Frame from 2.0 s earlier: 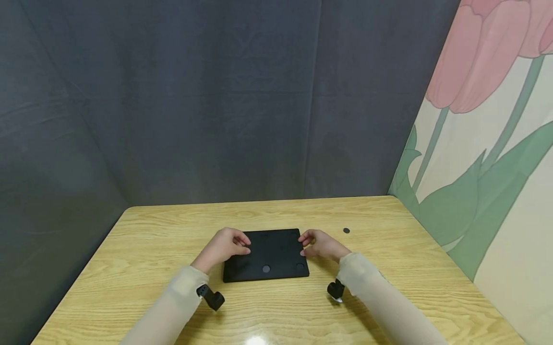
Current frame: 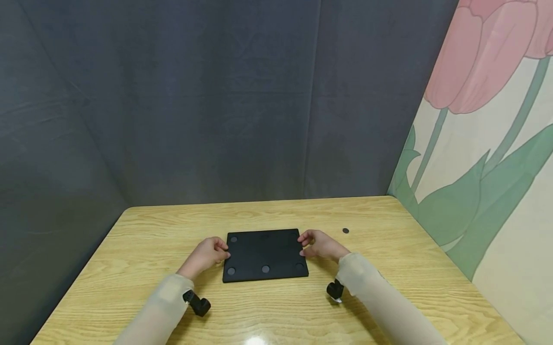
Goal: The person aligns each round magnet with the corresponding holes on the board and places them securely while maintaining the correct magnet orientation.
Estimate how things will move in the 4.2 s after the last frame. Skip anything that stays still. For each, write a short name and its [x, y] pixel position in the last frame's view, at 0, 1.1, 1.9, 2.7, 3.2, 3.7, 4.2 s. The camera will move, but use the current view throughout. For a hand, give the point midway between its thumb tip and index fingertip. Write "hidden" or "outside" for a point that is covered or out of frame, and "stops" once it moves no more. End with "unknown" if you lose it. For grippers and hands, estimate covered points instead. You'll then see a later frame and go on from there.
right hand: [306, 248] [308, 246] [318, 227] [338, 229] [346, 233] [350, 238] [350, 242]

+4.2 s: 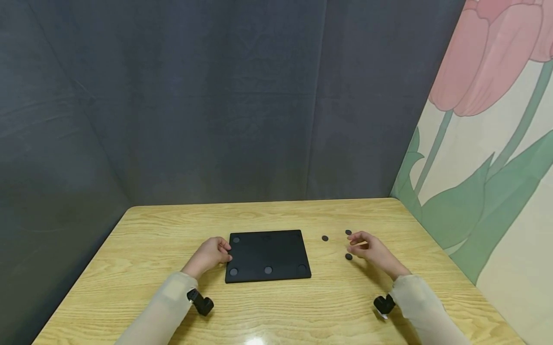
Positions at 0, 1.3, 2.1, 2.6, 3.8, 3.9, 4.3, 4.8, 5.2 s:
small round dark magnet: [348, 257] [348, 257] [348, 257] [348, 257] [348, 256] [348, 256] [346, 256] [338, 248] [323, 237]
right hand: [354, 244] [355, 254] [355, 257] [355, 258] [355, 258] [355, 259] [353, 257] [345, 249] [330, 238]

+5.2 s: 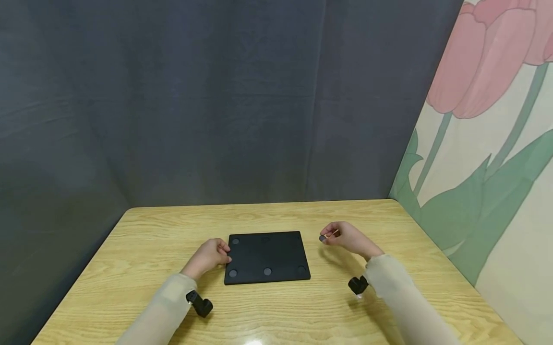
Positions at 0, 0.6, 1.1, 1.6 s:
small round dark magnet: [322, 238] [297, 227] [282, 223] [272, 223]
right hand: [329, 239] [303, 229] [288, 225] [278, 224]

